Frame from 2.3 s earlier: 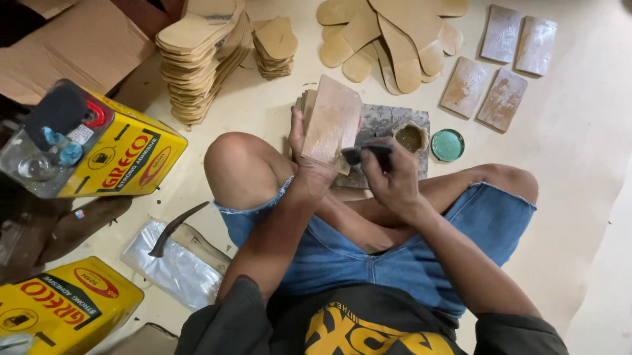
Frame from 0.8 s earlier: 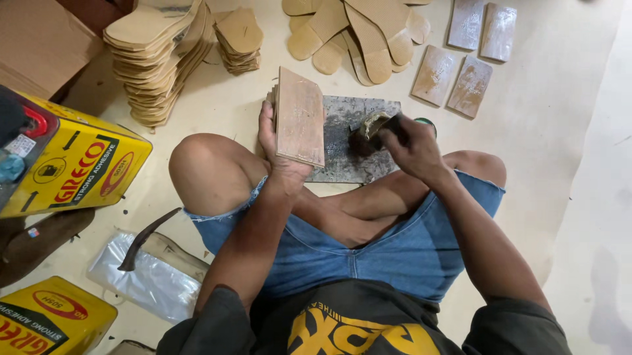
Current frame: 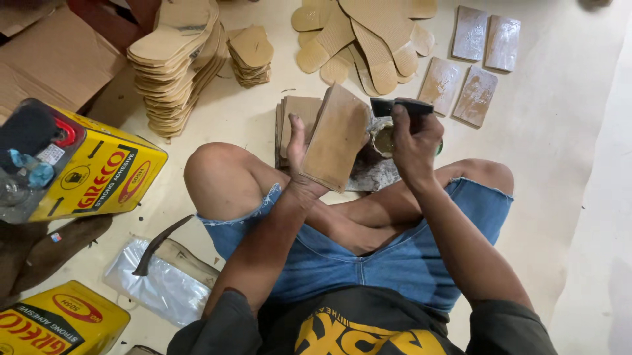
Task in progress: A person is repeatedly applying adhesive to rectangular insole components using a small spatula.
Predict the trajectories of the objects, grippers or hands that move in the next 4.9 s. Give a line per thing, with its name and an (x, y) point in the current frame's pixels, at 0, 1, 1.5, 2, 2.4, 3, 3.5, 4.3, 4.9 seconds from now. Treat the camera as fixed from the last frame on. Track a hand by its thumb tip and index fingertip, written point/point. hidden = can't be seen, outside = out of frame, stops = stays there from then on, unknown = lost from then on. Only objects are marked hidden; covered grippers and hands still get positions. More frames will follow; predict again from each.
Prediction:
small black spatula: (401, 106) (345, 177) (351, 162) (417, 88) (375, 119) (360, 130) (391, 99) (388, 127) (347, 185)
tan rectangular insole piece: (336, 137) (324, 133) (324, 126) (335, 141) (337, 146) (333, 148) (340, 155) (328, 143) (310, 126)
left hand: (296, 112)/(342, 107) (279, 114)/(330, 104) (275, 105)/(326, 96) (319, 119)/(350, 119) (330, 121)/(355, 124) (320, 122)/(357, 128) (334, 128)/(357, 131) (323, 116)/(346, 121) (293, 107)/(316, 99)
right hand: (397, 110)/(391, 107) (351, 179)/(339, 169) (351, 163)/(348, 156) (414, 91)/(415, 81) (372, 121)/(368, 117) (357, 133)/(354, 130) (388, 95)/(388, 94) (377, 138)/(374, 128) (345, 180)/(340, 175)

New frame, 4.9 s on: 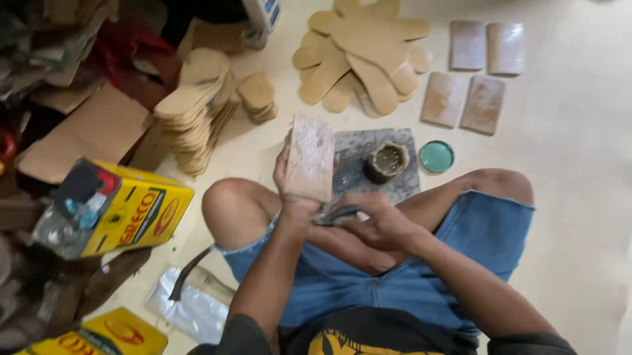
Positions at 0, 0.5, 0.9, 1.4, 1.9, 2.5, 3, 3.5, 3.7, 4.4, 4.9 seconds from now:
small black spatula: (336, 213) (407, 125) (425, 113) (399, 117) (396, 117) (415, 109) (421, 115) (422, 115) (424, 115) (422, 122) (392, 138)
tan rectangular insole piece: (310, 158) (313, 153) (360, 127) (521, 114) (531, 121) (519, 119) stops
tan rectangular insole piece: (304, 152) (304, 152) (304, 152) (304, 152) (304, 152) (304, 152) (304, 152) (304, 152) (304, 152) (302, 151) (288, 166)
left hand: (288, 144)/(310, 134) (286, 143)/(307, 130) (339, 108)/(366, 107) (528, 78)/(539, 91) (547, 117)/(508, 124) (456, 123)/(479, 109) unknown
right hand: (333, 209)/(328, 205) (402, 128)/(403, 120) (426, 107)/(420, 117) (403, 114)/(398, 123) (399, 112)/(394, 119) (415, 104)/(411, 110) (419, 112)/(418, 120) (420, 115)/(420, 119) (423, 111)/(423, 116) (418, 122)/(419, 124) (391, 142)/(391, 139)

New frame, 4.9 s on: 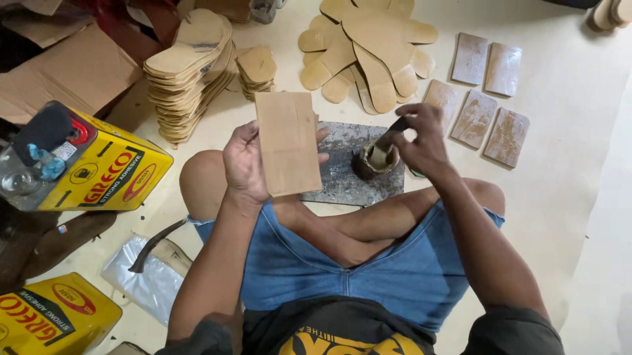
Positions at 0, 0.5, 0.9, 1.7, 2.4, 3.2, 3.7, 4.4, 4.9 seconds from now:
small black spatula: (392, 133) (411, 159) (376, 146) (345, 157) (340, 152) (348, 136) (340, 143) (349, 124) (366, 129)
tan rectangular insole piece: (288, 143) (318, 140) (329, 154) (323, 157) (322, 153) (313, 142) (318, 138) (312, 136) (310, 129)
left hand: (266, 121)/(299, 103) (300, 116)/(327, 112) (289, 126)/(337, 117) (281, 124)/(339, 125) (283, 123)/(330, 121) (291, 123)/(319, 116) (300, 125)/(321, 120) (293, 125)/(311, 117) (280, 126)/(290, 107)
right hand: (391, 137)/(391, 134) (407, 152)/(409, 151) (370, 149)/(369, 145) (333, 153)/(337, 149) (336, 154)/(340, 149) (342, 134)/(349, 136) (338, 138)/(344, 137) (343, 130)/(346, 127) (359, 127)/(359, 125)

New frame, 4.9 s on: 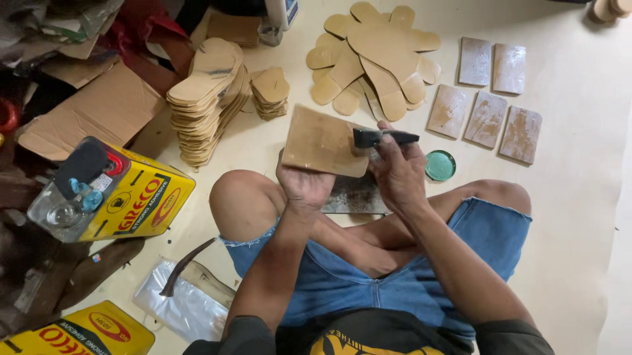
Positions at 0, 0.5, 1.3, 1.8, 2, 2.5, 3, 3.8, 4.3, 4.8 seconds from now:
small black spatula: (385, 138) (345, 184) (389, 111) (391, 111) (347, 178) (347, 180) (366, 161) (395, 138) (383, 130) (366, 182)
tan rectangular insole piece: (328, 142) (338, 161) (337, 165) (336, 162) (332, 155) (329, 154) (328, 158) (330, 157) (331, 158) (321, 154)
left hand: (299, 142)/(308, 123) (316, 145)/(349, 147) (326, 135)/(351, 139) (319, 145)/(336, 142) (317, 136)/(340, 131) (313, 143)/(331, 132) (308, 148)/(326, 137) (304, 136)/(324, 122) (301, 135)/(316, 121) (295, 137)/(314, 125)
right hand: (379, 137)/(378, 135) (340, 181)/(340, 173) (378, 118)/(384, 115) (384, 115)/(389, 114) (346, 172)/(349, 167) (343, 174)/(349, 170) (368, 147)/(375, 156) (395, 135)/(389, 128) (383, 131)/(381, 126) (364, 172)/(364, 169)

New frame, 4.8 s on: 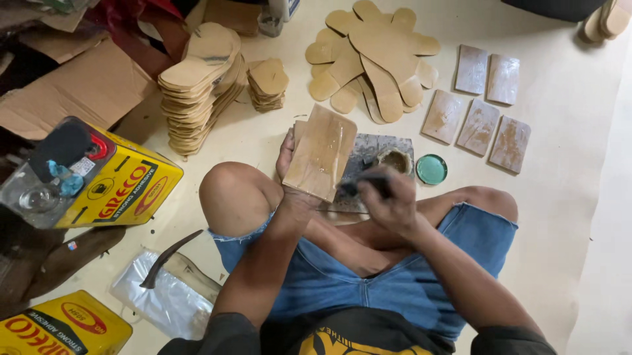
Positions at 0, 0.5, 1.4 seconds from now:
right hand: (364, 175)/(365, 171) (367, 170)/(362, 164) (372, 190)/(366, 183)

